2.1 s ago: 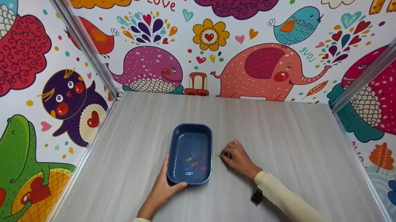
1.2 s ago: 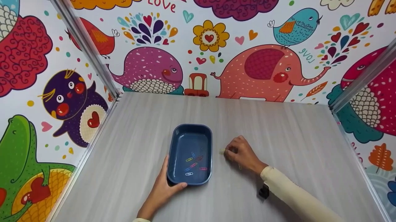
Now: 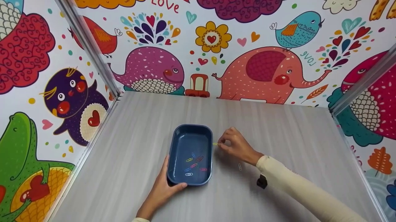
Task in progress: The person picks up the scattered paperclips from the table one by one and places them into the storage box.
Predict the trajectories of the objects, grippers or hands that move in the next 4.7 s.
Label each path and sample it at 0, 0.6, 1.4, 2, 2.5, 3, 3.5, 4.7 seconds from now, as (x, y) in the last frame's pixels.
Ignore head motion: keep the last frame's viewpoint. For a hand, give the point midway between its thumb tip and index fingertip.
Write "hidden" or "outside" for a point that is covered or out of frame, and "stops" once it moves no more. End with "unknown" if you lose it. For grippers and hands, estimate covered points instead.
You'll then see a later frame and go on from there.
yellow paperclip: (215, 144) (210, 142) (200, 146) (195, 149) (192, 152) (188, 156) stops
right hand: (217, 147) (211, 145) (202, 149) (197, 150) (192, 153) (187, 154) (196, 156) (218, 160)

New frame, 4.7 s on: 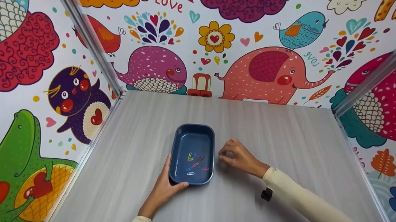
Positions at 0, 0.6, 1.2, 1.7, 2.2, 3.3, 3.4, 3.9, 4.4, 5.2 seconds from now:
right hand: (219, 160) (229, 164) (236, 165) (240, 167) (243, 170) stops

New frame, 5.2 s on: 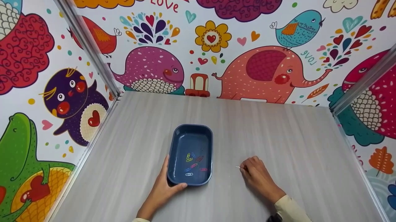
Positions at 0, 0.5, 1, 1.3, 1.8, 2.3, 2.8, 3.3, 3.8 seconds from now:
white paperclip: (238, 167) (239, 167) (241, 164) (241, 159) (236, 154) (228, 153) (216, 148) (206, 144) (196, 143)
right hand: (241, 172) (242, 172) (243, 170) (243, 166) (238, 160) (229, 156) (218, 152) (208, 147) (198, 146)

